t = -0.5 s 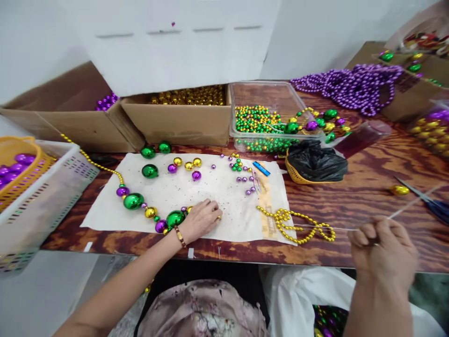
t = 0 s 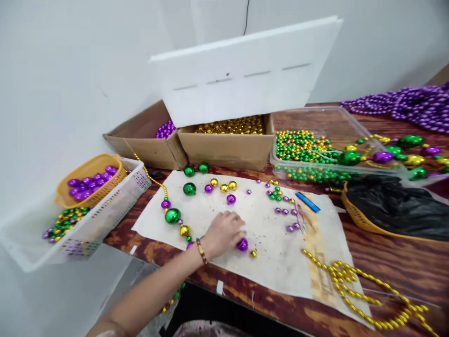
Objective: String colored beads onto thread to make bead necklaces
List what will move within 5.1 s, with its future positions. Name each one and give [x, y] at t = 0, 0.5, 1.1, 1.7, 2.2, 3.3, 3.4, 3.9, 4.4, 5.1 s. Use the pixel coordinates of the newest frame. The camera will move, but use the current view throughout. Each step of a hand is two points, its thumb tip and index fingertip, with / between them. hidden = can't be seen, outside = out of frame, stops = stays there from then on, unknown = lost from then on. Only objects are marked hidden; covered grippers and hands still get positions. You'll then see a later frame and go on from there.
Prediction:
large green bead: [189, 189] [193, 188] [264, 209] [264, 209] [266, 212] [283, 235] [281, 234] [295, 246] [283, 245] [278, 246]
small light purple bead: [248, 192] [248, 192] [248, 192] [248, 192] [248, 192] [248, 192] [248, 192] [256, 195] [266, 198] [271, 215]
long needle with thread: [418, 271] [317, 244] [279, 252] [270, 256] [268, 252] [274, 252] [275, 252] [290, 225] [282, 261] [279, 262]
left hand: [241, 226]/[240, 223] [198, 192]/[200, 185] [255, 197]/[261, 196] [254, 195]/[263, 196] [257, 200]/[262, 197] [275, 227]/[274, 218] [275, 227]/[274, 217] [259, 196]/[263, 197] [270, 196]/[271, 199] [276, 213]/[277, 211]

